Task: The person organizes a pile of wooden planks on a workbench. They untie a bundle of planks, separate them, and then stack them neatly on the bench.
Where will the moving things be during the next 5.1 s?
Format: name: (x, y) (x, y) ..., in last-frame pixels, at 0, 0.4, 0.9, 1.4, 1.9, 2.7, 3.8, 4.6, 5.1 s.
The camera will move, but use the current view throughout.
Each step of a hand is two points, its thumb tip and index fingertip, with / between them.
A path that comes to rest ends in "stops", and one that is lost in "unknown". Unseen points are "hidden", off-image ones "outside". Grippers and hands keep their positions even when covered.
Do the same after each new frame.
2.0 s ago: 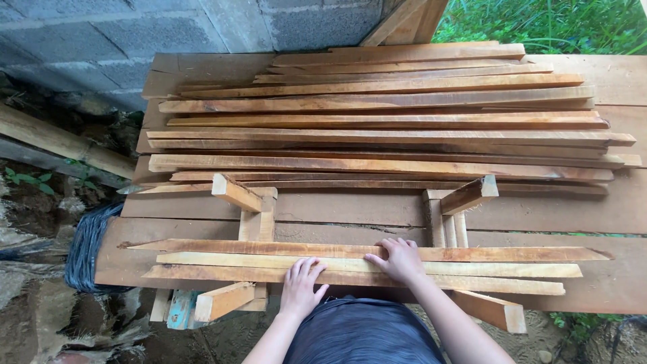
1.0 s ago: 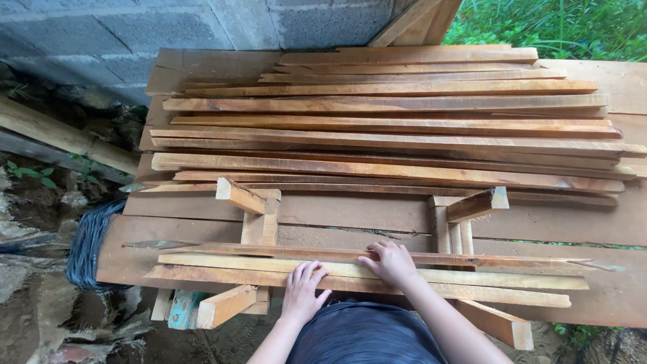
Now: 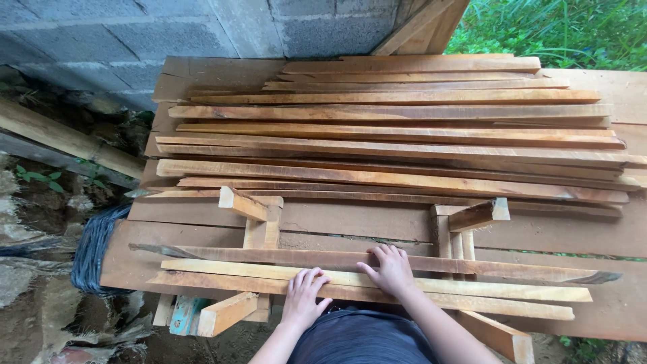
long square-ended tan plank: (394, 149) (394, 149) (394, 149) (394, 149) (394, 149) (378, 152) (378, 241) (382, 237) (379, 247)
left hand: (331, 301)/(327, 279) (331, 301)/(327, 280) (330, 300)/(326, 278) (339, 289)/(329, 268) (337, 252)/(328, 248) (330, 167)/(326, 148) (320, 246)/(315, 229) (343, 300)/(338, 268) (341, 299)/(337, 267)
right hand: (359, 266)/(371, 251) (356, 263)/(371, 255) (354, 271)/(363, 255) (354, 265)/(367, 261) (355, 256)/(365, 260) (393, 170)/(397, 152) (381, 250)/(389, 234) (366, 239)/(370, 229) (364, 253)/(369, 240)

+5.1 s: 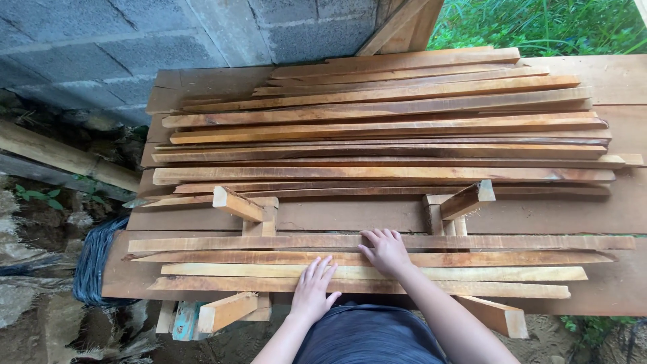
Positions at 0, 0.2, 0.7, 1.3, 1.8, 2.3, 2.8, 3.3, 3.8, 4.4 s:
shorter tan plank with tapered end: (356, 286) (356, 286) (352, 286) (346, 284) (358, 250) (356, 227) stops
long square-ended tan plank: (374, 242) (373, 242) (368, 239) (368, 239) (368, 239) (368, 239) (367, 238) (371, 251) (368, 252) (367, 254)
left hand: (339, 295)/(334, 263) (339, 295)/(334, 264) (328, 298)/(333, 268) (321, 285)/(331, 271) (320, 250)/(326, 242) (332, 231)/(332, 219) (344, 262)/(332, 235) (347, 280)/(334, 244) (340, 290)/(331, 264) (339, 290)/(326, 263)
right hand: (360, 249)/(364, 235) (364, 259)/(366, 241) (368, 292)/(372, 271) (377, 295)/(369, 270) (370, 260)/(371, 248) (370, 233)/(372, 223) (366, 258)/(379, 233) (364, 268)/(379, 242) (370, 258)/(378, 243) (362, 260)/(373, 245)

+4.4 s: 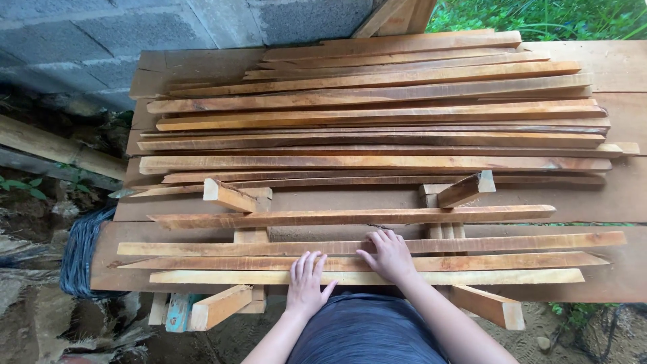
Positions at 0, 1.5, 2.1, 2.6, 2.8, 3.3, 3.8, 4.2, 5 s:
long square-ended tan plank: (364, 247) (368, 257) (370, 261) (374, 257) (368, 263) (372, 258) (367, 263) stops
left hand: (336, 282)/(323, 255) (328, 270)/(319, 250) (326, 267)/(318, 253) (328, 262)/(320, 247) (326, 270)/(316, 253) (330, 276)/(315, 248) (331, 283)/(316, 253) (332, 291)/(317, 255) (324, 268)/(303, 239)
right hand: (358, 252)/(370, 237) (354, 267)/(361, 253) (355, 268)/(367, 254) (358, 264)/(370, 249) (362, 267)/(367, 255) (357, 268)/(373, 257) (357, 270)/(363, 259) (355, 288)/(363, 257) (365, 254)/(373, 242)

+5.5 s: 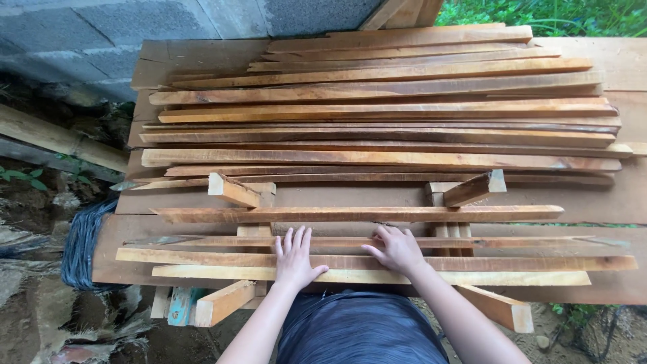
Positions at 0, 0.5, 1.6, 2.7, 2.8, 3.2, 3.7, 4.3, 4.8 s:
shorter tan plank with tapered end: (356, 213) (356, 213) (356, 213) (353, 221) (353, 222) (354, 231) stops
left hand: (326, 269)/(306, 228) (327, 259)/(306, 227) (327, 268)/(312, 234) (333, 278)/(312, 241) (334, 278)/(313, 240) (334, 277)/(313, 238) (334, 276)/(314, 237) (319, 289)/(320, 228) (319, 283)/(320, 225)
right hand: (363, 250)/(377, 239) (361, 241)/(373, 230) (357, 246)/(370, 239) (347, 226)/(357, 212) (348, 222)/(358, 216) (348, 236)/(361, 225) (350, 231)/(362, 223) (345, 256)/(357, 219) (348, 286)/(359, 225)

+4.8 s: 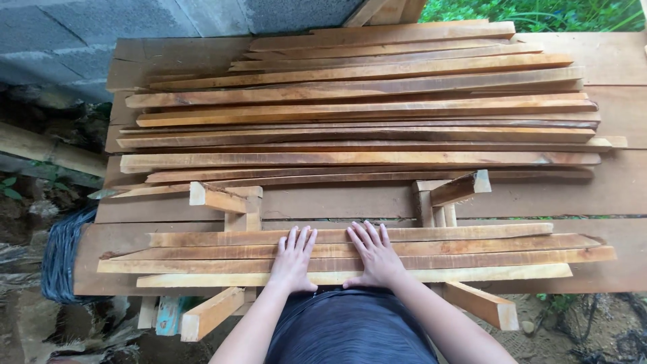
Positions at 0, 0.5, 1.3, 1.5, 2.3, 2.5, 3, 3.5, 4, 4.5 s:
long orange plank with dark knots: (360, 158) (360, 158) (360, 158) (360, 158) (360, 158) (357, 164) (349, 163) (355, 230) (346, 288) (342, 292)
left hand: (314, 289)/(313, 230) (315, 291)/(313, 233) (313, 293)/(314, 233) (312, 294)/(312, 233) (309, 184)/(297, 153) (306, 186)/(297, 157) (288, 172)/(288, 154) (298, 251)/(277, 231) (307, 299)/(287, 277) (303, 303)/(286, 282)
right hand: (343, 291)/(352, 229) (343, 289)/(350, 228) (347, 241)/(376, 237) (347, 242)/(376, 240) (374, 181)/(387, 154) (379, 181)/(386, 154) (386, 174)/(389, 159) (378, 242)/(395, 211) (384, 297)/(399, 272) (385, 301)/(397, 277)

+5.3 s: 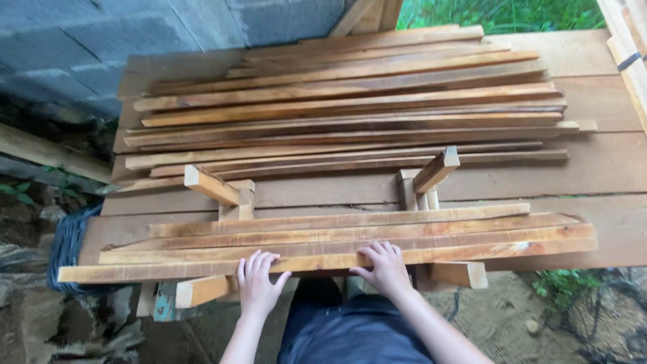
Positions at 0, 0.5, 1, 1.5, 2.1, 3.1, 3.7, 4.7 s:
left hand: (288, 274)/(276, 257) (304, 283)/(293, 247) (301, 278)/(302, 247) (303, 278)/(303, 246) (305, 276)/(305, 255) (310, 273)/(311, 254) (311, 276)/(311, 258) (318, 275)/(310, 260)
right hand: (354, 271)/(361, 249) (348, 278)/(355, 258) (348, 274)/(353, 256) (349, 275)/(350, 253) (349, 274)/(350, 256) (341, 271)/(345, 251) (343, 273)/(346, 255) (331, 274)/(336, 258)

